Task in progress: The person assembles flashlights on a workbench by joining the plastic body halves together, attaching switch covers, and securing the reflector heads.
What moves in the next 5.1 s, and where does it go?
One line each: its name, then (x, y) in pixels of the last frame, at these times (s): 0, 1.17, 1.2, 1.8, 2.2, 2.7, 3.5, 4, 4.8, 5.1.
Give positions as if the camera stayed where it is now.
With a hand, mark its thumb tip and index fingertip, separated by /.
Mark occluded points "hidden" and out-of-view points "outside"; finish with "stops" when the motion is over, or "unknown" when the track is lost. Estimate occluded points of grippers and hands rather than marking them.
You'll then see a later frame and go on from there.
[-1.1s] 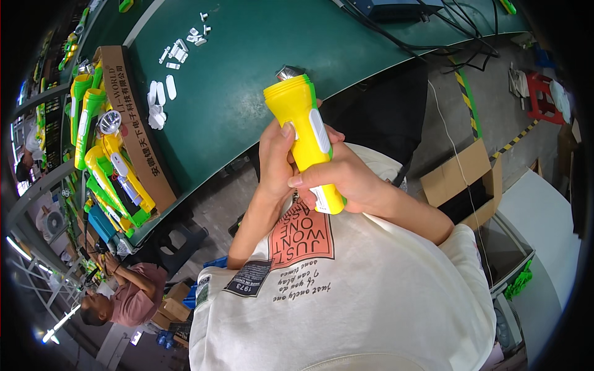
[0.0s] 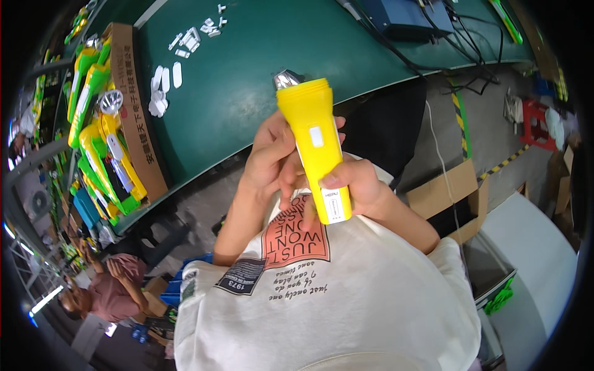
yellow and green flashlight: (316, 148) (255, 152) (255, 152) (243, 144) (245, 141) (270, 108) (267, 102) (263, 88) (250, 56) (235, 80)
left hand: (291, 119)/(320, 98) (236, 187)/(235, 131) (237, 187)/(235, 132) (216, 174)/(211, 124) (227, 169)/(248, 111) (193, 121)/(279, 69) (259, 135)/(299, 74) (265, 118)/(285, 71) (254, 104)/(275, 72) (253, 122)/(265, 88)
right hand: (320, 177)/(290, 170) (302, 170)/(301, 130) (302, 171)/(301, 130) (309, 167)/(314, 122) (311, 165)/(321, 128) (310, 132)/(295, 134) (318, 132)/(300, 164) (325, 121)/(297, 165) (296, 132)/(323, 118) (289, 145)/(321, 127)

